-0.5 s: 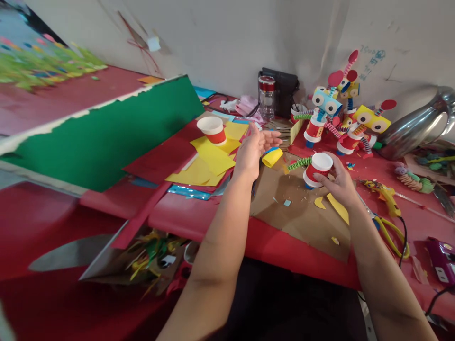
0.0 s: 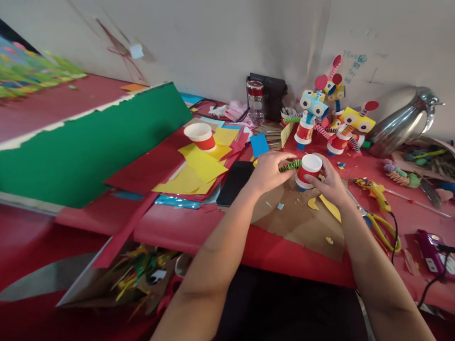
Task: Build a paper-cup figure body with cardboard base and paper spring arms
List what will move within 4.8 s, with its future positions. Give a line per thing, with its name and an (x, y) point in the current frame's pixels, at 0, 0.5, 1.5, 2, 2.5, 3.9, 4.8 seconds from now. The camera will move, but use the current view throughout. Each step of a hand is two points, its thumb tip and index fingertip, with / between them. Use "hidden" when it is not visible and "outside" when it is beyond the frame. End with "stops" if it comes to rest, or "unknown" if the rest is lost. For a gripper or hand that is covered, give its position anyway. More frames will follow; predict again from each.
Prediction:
blue paper spring: hidden hidden (324, 168) (322, 168) (332, 205) (345, 193) (338, 187)
left hand: (294, 170)/(298, 160) (297, 162)/(298, 155) (241, 138)/(244, 135) (244, 140)/(244, 133) (332, 206)/(335, 197) (348, 198)/(340, 188) (344, 195)/(334, 185)
right hand: (303, 176)/(307, 155) (302, 176)/(306, 155) (337, 168)/(331, 167) (330, 170)/(326, 166) (332, 211)/(330, 206) (346, 197)/(342, 192) (356, 194)/(356, 187)

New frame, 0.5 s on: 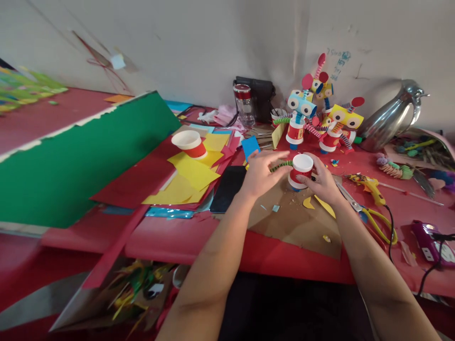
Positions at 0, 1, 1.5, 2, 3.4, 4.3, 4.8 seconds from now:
blue paper spring: hidden (317, 166) (315, 166) (324, 204) (337, 190) (330, 185) (334, 188)
left hand: (288, 163)/(289, 155) (230, 143)/(232, 139) (232, 144)/(231, 137) (324, 205)/(327, 195) (341, 195)/(333, 186) (337, 192)/(327, 183) (340, 190)/(331, 187)
right hand: (294, 176)/(297, 155) (330, 165)/(325, 165) (324, 168)/(320, 164) (325, 209)/(323, 204) (338, 194)/(335, 189) (349, 190)/(349, 183) (367, 182)/(362, 180)

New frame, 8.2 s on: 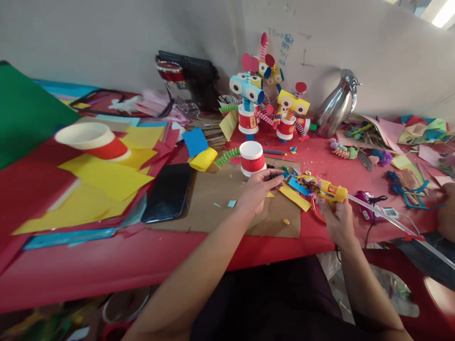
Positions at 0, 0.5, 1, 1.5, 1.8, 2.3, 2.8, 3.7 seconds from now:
blue paper spring: (284, 174) (284, 176) (283, 177) (279, 179) (229, 185) (115, 241) (284, 212) (267, 181)
yellow hot glue gun: (326, 189) (324, 188) (327, 186) (333, 164) (323, 165) (322, 169) stops
yellow paper crescent: (269, 194) (269, 194) (269, 194) (269, 194) (269, 194) (268, 192) (297, 167) (284, 178)
left hand: (287, 177)/(284, 175) (287, 179)/(284, 175) (287, 180)/(284, 175) (284, 184)/(279, 176) (236, 180)/(226, 179) (92, 231)/(145, 216) (292, 216)/(292, 215) (274, 182)/(271, 177)
right hand: (317, 197)/(317, 197) (315, 195)/(317, 201) (318, 193)/(319, 196) (323, 160)/(328, 175) (320, 166)/(322, 169) (269, 194)/(267, 192) (295, 164)/(296, 164) (278, 179)/(281, 179)

